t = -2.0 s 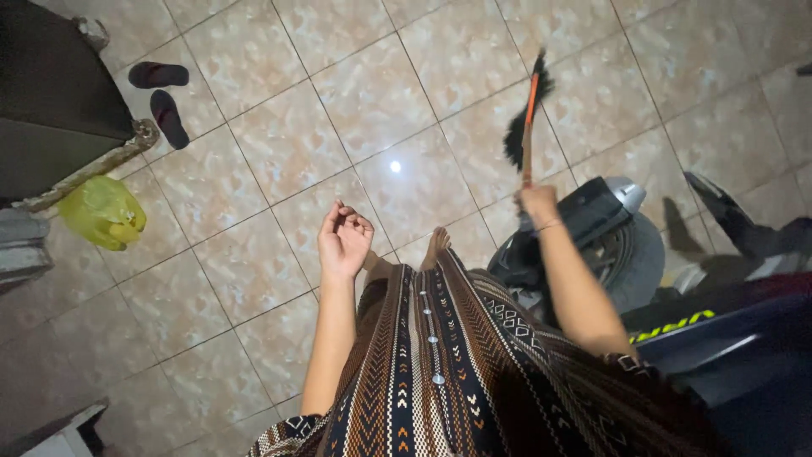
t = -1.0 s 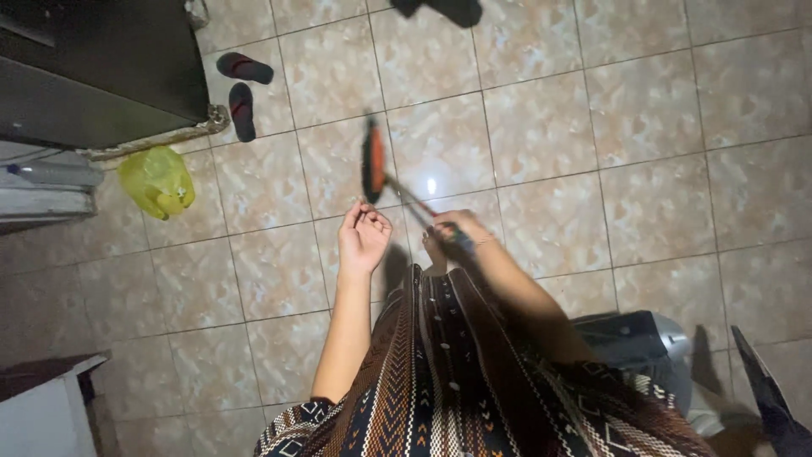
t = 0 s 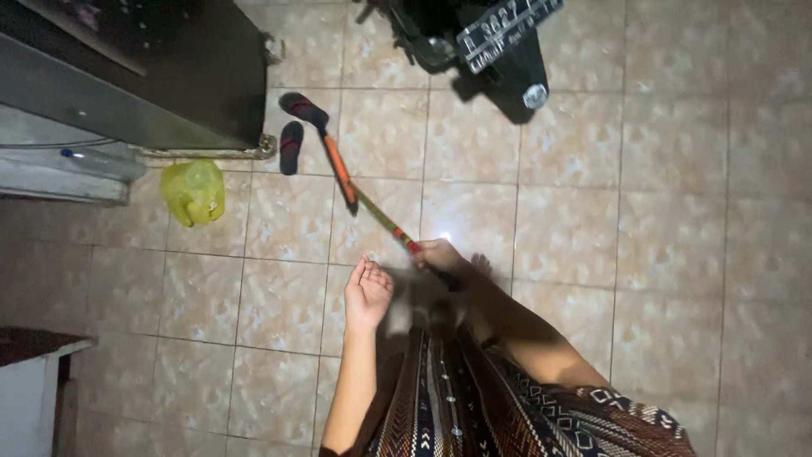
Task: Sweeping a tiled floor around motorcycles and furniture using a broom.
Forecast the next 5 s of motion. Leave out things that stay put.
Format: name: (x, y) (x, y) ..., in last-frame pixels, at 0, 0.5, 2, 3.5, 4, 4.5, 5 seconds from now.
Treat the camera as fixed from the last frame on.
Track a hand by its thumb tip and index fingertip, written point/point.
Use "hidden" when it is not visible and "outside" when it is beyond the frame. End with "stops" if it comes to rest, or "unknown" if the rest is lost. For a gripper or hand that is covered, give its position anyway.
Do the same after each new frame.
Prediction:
broom with orange head and black bristles: (359, 196) (436, 135) (442, 245) (620, 356) (537, 363) (621, 413) (596, 337)
left hand: (361, 259)/(364, 259) (376, 206)/(378, 204) (368, 263)/(370, 263) (457, 369)/(459, 372) (471, 380)/(475, 382) (465, 392)/(469, 391) (444, 403)/(447, 402)
right hand: (414, 257)/(411, 254) (482, 181)/(479, 187) (490, 307)/(484, 310) (581, 410)/(581, 412) outside/(566, 446) outside (579, 419)/(578, 408)

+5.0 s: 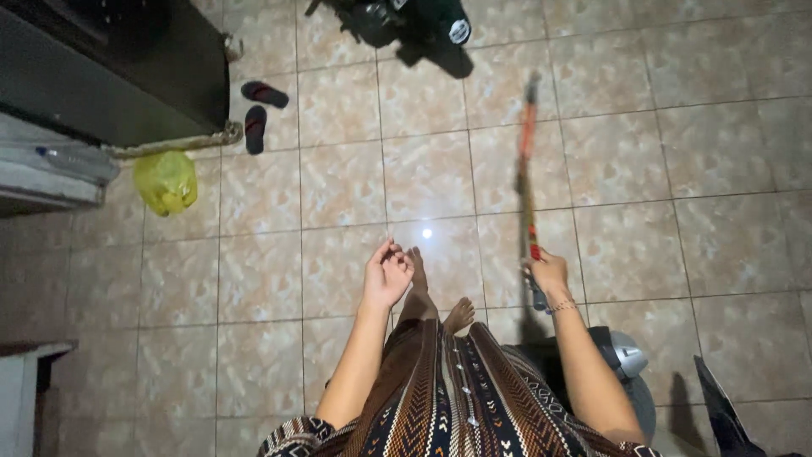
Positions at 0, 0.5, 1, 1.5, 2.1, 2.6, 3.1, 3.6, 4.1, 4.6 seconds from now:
broom with orange head and black bristles: (524, 178) (353, 177) (532, 184) (456, 105) (448, 166) (577, 171) (397, 208) (500, 214) (518, 197) (529, 267)
left hand: (387, 242)/(390, 240) (355, 213)/(357, 212) (348, 152)/(350, 151) (357, 125)/(358, 122) (391, 168)/(394, 166) (410, 198)/(412, 195) (389, 221)/(390, 219) (371, 226)/(373, 223) (405, 218)/(407, 215) (429, 210)/(432, 209)
right hand: (524, 259)/(523, 254) (407, 230)/(404, 230) (531, 239)/(534, 241) (471, 196)/(470, 187) (522, 205)/(519, 211) (564, 251)/(567, 250) (466, 254)/(458, 246) (552, 266)/(550, 268) (529, 283)/(531, 270) (582, 336)/(578, 337)

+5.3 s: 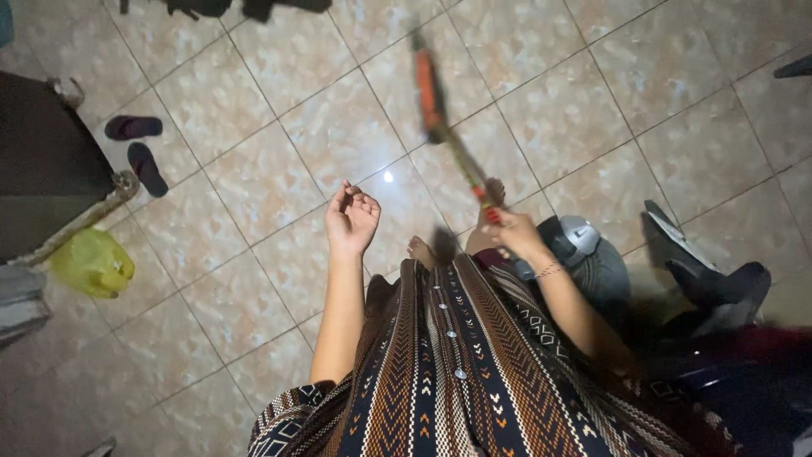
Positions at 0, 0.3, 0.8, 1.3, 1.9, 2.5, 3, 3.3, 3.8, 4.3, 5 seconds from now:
broom with orange head and black bristles: (445, 131) (371, 144) (513, 70) outside (576, 95) outside outside outside outside outside outside
left hand: (341, 187)/(343, 186) (350, 155)/(353, 152) (395, 111)/(397, 107) (428, 109)/(431, 104) (435, 98)/(438, 94) (428, 58)/(430, 55) (381, 13)/(383, 6) outside outside outside outside
right hand: (486, 232)/(485, 216) (452, 211)/(445, 196) (561, 118)/(561, 120) (610, 89)/(607, 82) (653, 138)/(647, 138) (589, 49)/(579, 41) outside/(437, 0) outside outside outside (732, 9)/(731, 14)

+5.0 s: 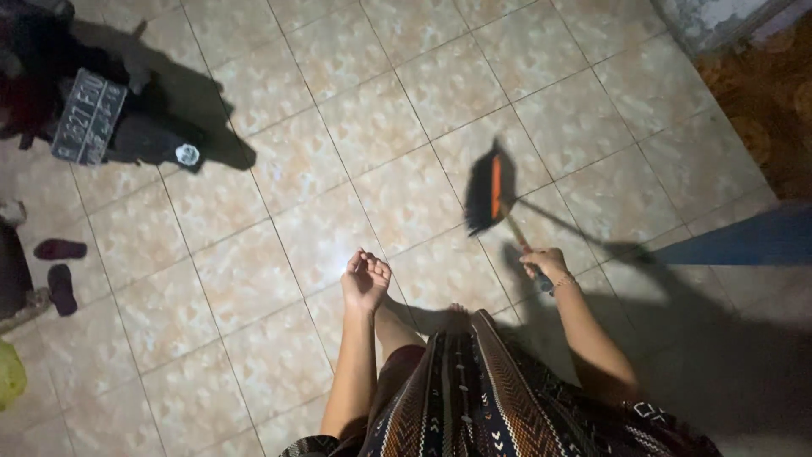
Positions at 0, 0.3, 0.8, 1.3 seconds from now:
broom with orange head and black bristles: (499, 204) (526, 181) (376, 280) (509, 248)
left hand: (357, 252)/(359, 252) (362, 278)/(365, 278) (349, 312)/(352, 310) (346, 344)/(348, 343)
right hand: (519, 257)/(521, 259) (534, 262)/(535, 255) (461, 316)/(453, 307) (550, 278)/(557, 283)

